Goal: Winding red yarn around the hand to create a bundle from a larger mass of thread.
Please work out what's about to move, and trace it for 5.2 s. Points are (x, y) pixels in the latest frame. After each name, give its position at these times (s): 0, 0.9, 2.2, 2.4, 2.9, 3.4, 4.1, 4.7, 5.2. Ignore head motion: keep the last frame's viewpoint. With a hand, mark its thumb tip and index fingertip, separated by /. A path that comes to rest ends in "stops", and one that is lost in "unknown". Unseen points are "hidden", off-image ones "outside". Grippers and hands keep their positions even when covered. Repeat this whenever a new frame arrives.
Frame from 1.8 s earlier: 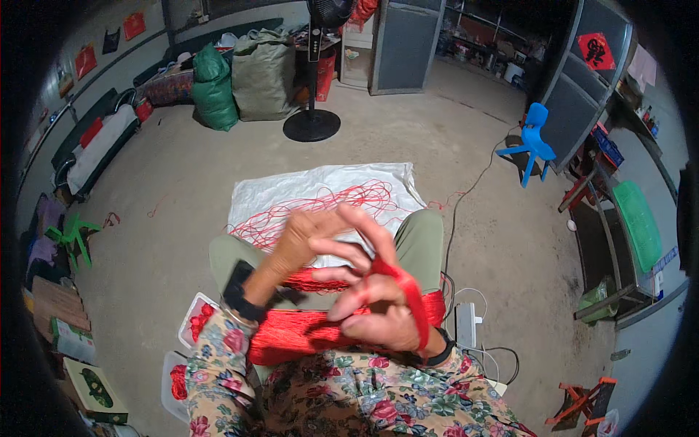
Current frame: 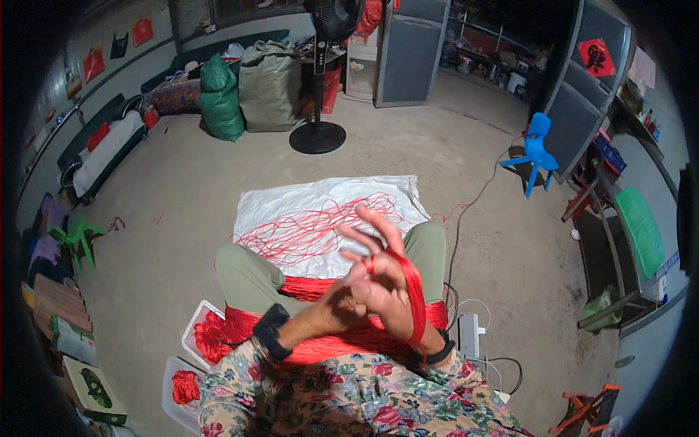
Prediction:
red yarn bundle: (413, 293) (417, 299) (403, 310) (392, 273) (398, 318) (434, 272) (457, 293) (411, 325) (370, 267)
left hand: (380, 298)/(383, 277) (344, 230)/(351, 230) (348, 276)/(358, 267) (370, 332)/(376, 326) (349, 218)/(348, 213) (387, 323)/(392, 316) (381, 294)/(392, 290) (357, 207)/(360, 202) (334, 244)/(329, 235)
right hand: (352, 287)/(356, 280) (361, 299)/(365, 293) (357, 305)/(366, 305) (364, 242)/(371, 240) (355, 310)/(362, 309) (396, 241)/(397, 232) (379, 294)/(398, 226) (367, 310)/(375, 298) (337, 264)/(346, 213)

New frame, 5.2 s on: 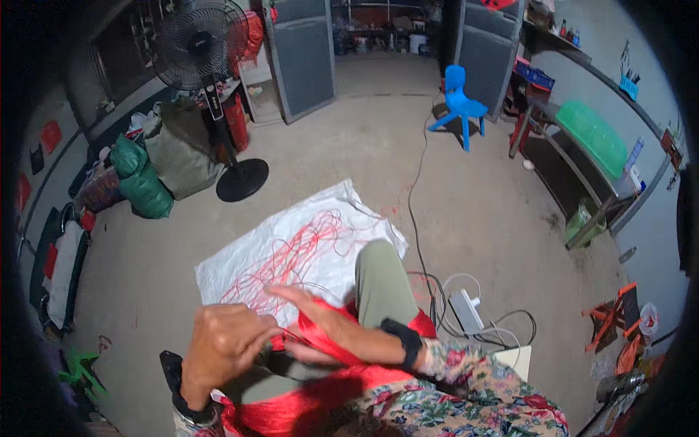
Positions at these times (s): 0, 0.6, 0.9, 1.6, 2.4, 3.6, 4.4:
red yarn bundle: (324, 336) (282, 235) (296, 291) (279, 282) (295, 297) (267, 247) (280, 245)
left hand: (278, 335)/(268, 328) (306, 351)/(317, 341) (223, 252)/(227, 248) (223, 252)/(223, 244) (209, 252)/(212, 246) (317, 336)/(302, 331) (296, 333)/(294, 325)
right hand: (294, 343)/(275, 294) (266, 231)/(258, 206) (253, 297)/(248, 285) (247, 294)/(227, 249) (246, 304)/(257, 302) (248, 238)/(249, 231) (257, 240)/(255, 225)

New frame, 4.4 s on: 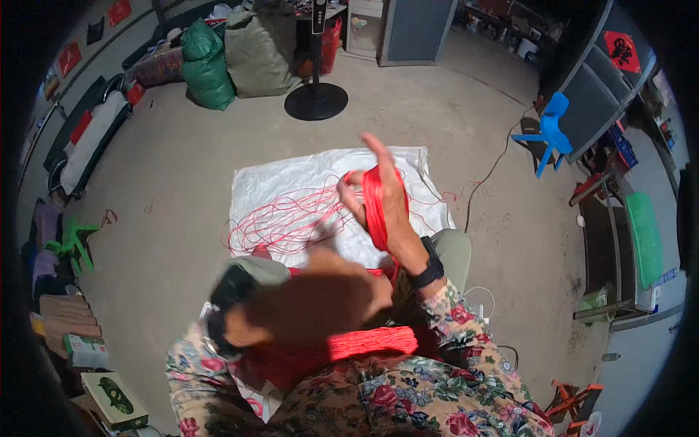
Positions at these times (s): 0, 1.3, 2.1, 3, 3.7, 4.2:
red yarn bundle: (375, 208) (411, 205) (394, 205) (377, 272) (373, 274) (417, 215)
left hand: (353, 306)/(354, 296) (389, 312)/(389, 308) (372, 324)/(371, 320) (333, 220)/(335, 213) (337, 216)/(335, 208) (378, 313)/(382, 308)
right hand: (347, 190)/(353, 173) (366, 164)/(370, 162) (368, 172)/(373, 167) (341, 247)/(337, 228) (336, 270)/(327, 249) (375, 172)/(371, 177)

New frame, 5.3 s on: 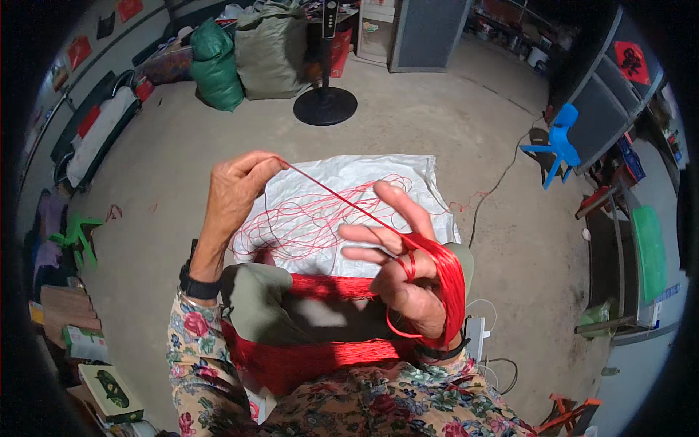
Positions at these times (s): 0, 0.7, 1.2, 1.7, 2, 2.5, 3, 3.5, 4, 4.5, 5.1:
red yarn bundle: (449, 284) (390, 217) (432, 289) (370, 261) (417, 299) (364, 284) (387, 218) (407, 296) (369, 265) (406, 227) (421, 289)
left hand: (276, 166)/(282, 172) (362, 346)/(357, 338) (356, 206)/(361, 204) (337, 294)/(341, 281) (356, 218)/(365, 215) (315, 221)/(313, 216) (370, 334)/(370, 329) (352, 200)/(356, 198) (350, 264)/(343, 260) (375, 320)/(376, 311) (364, 230)/(369, 225)
right hand: (386, 281)/(378, 286) (361, 188)/(368, 186) (365, 294)/(359, 286) (337, 248)/(343, 216) (343, 303)/(349, 305) (331, 262)/(331, 243) (350, 194)/(355, 188) (342, 286)/(344, 287) (337, 237)/(350, 205) (349, 200)/(352, 189) (351, 263)/(357, 266)

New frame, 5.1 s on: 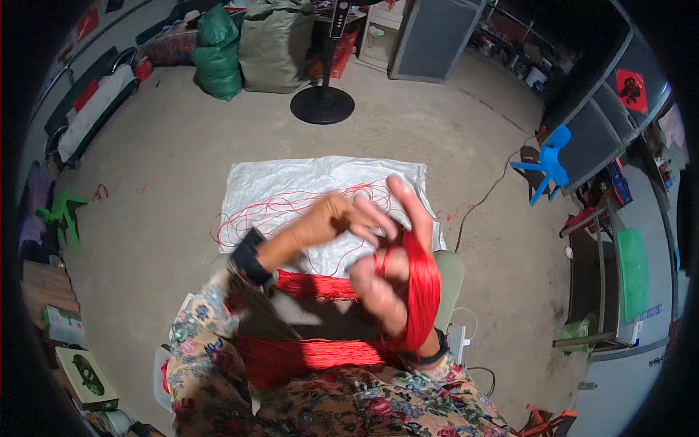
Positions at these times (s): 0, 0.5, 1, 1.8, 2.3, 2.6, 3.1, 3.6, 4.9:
red yarn bundle: (423, 288) (373, 300) (413, 308) (393, 295) (376, 241) (418, 298) (370, 274) (405, 222) (440, 278)
left hand: (367, 228)/(372, 224) (347, 224)/(343, 216) (342, 175)/(340, 176) (327, 207)/(332, 198) (353, 308)/(351, 302) (354, 199)/(356, 200) (340, 283)/(344, 272) (370, 326)/(373, 321) (372, 259)/(372, 262)
right hand: (360, 257)/(366, 261) (334, 268)/(346, 230) (351, 304)/(351, 299) (339, 276)/(348, 276) (355, 216)/(373, 172) (356, 285)/(367, 293) (343, 246)/(357, 196) (368, 186)/(379, 163) (382, 262)/(379, 261)

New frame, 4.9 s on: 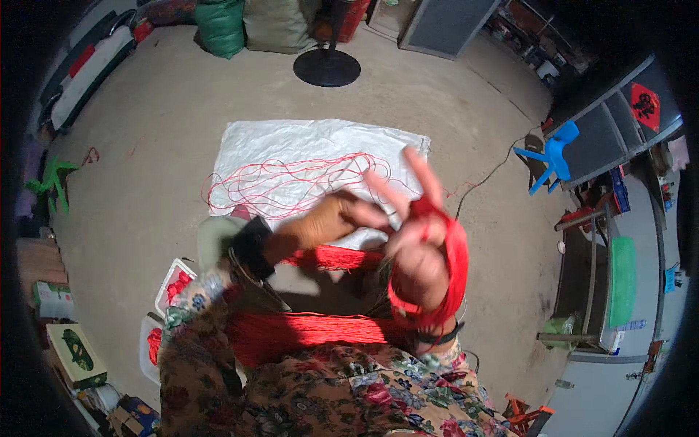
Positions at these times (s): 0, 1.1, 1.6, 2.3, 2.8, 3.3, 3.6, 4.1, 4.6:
red yarn bundle: (454, 259) (384, 222) (428, 293) (398, 189) (443, 279) (372, 266) (446, 262) (362, 269) (432, 239)
left hand: (377, 231)/(376, 234) (349, 269)/(357, 262) (350, 174)/(347, 179) (382, 315)/(379, 314) (360, 173)/(362, 176) (344, 202)/(338, 190) (370, 195)/(376, 195) (341, 239)/(346, 228) (363, 264)/(365, 260)
right hand: (400, 238)/(395, 236) (359, 198)/(388, 153) (370, 267)/(380, 271) (375, 151)/(399, 123) (376, 285)/(376, 282) (332, 251)/(340, 206) (379, 232)/(380, 240) (328, 235)/(341, 186) (374, 208)/(370, 210)

